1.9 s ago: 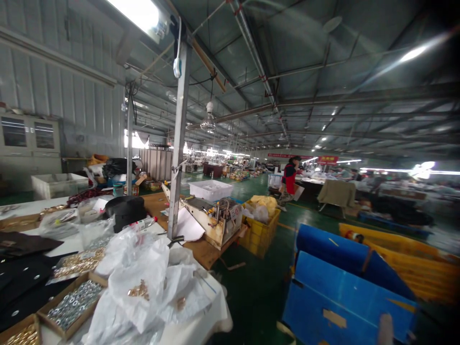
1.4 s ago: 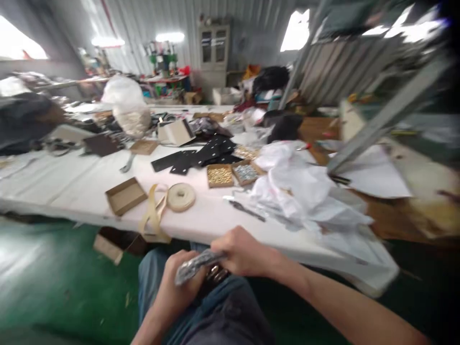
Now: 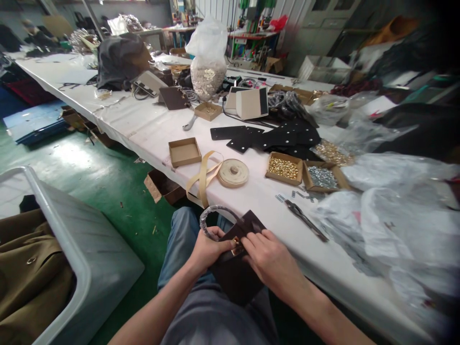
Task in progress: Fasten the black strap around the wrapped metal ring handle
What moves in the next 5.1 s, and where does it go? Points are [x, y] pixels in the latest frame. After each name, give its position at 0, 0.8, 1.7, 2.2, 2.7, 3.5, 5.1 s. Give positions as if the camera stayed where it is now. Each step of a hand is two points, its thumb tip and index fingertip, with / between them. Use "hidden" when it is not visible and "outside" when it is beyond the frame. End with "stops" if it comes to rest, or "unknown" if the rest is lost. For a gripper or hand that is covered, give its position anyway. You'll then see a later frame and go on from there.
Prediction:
brown and beige bag panel with wrapped ring handle: [240, 261] [256, 253] [268, 261] [268, 297] [256, 292] [254, 263] [238, 191]
left hand: [239, 243]/[227, 243] [238, 241]/[228, 243] [240, 278]/[241, 262] outside/[234, 295] [228, 325]/[236, 293] [233, 259]/[238, 260] [229, 177]/[220, 172]
right hand: [249, 249]/[245, 250] [226, 278]/[235, 247] [290, 287]/[277, 262] [290, 301]/[295, 300] [278, 284]/[290, 283] [258, 247]/[259, 233] [241, 174]/[247, 163]

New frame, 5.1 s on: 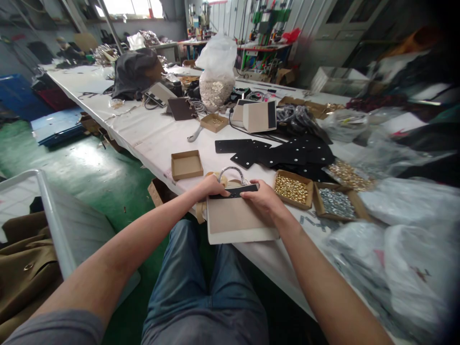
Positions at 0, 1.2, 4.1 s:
right hand: [242, 194]/[250, 182] [254, 195]/[263, 181] outside

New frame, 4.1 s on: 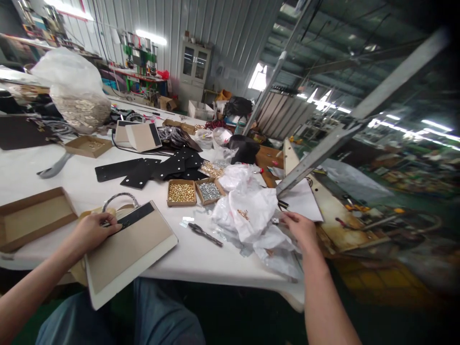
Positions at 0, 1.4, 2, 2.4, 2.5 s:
small silver metal plate: [276, 220] [132, 213] [118, 224] stops
left hand: [122, 225]/[113, 228] [114, 230]/[110, 229] stops
right hand: [282, 213]/[283, 215] [130, 213]/[138, 210] [119, 224]/[120, 221] [123, 221]/[119, 223] [123, 221]/[119, 222]

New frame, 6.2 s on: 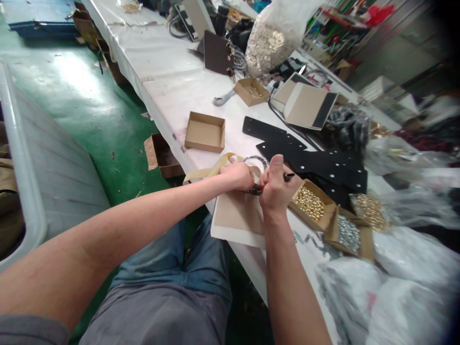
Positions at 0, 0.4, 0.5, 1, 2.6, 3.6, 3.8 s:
black-handled pliers: [274, 183] [275, 179] [278, 179] [279, 181] [270, 189] [264, 169] [266, 175]
right hand: [278, 156]/[268, 182] [275, 151]/[268, 174] [285, 151]/[272, 172] [289, 150]/[274, 176] [310, 162]/[287, 186] [268, 133]/[261, 154] [272, 136]/[276, 158]

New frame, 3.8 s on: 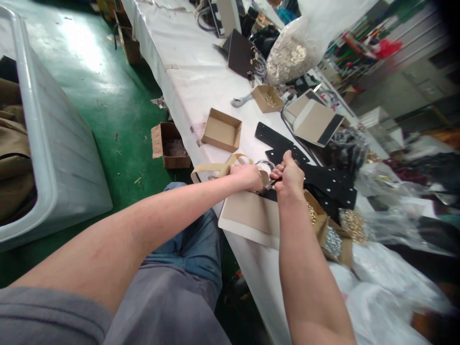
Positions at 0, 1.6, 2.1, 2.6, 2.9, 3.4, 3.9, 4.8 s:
brown and beige bag panel with wrapped ring handle: [251, 213] [243, 212] [243, 209] [243, 211] [242, 209] [241, 212] [245, 213] [244, 207]
black-handled pliers: [276, 179] [281, 179] [281, 187] [284, 187] [281, 186] [282, 186] [286, 193] hidden
right hand: [289, 145]/[288, 165] [292, 152]/[279, 168] [308, 166]/[291, 185] [305, 162]/[286, 182] [301, 163]/[281, 183] [298, 163]/[279, 182] [317, 171]/[293, 191] unknown

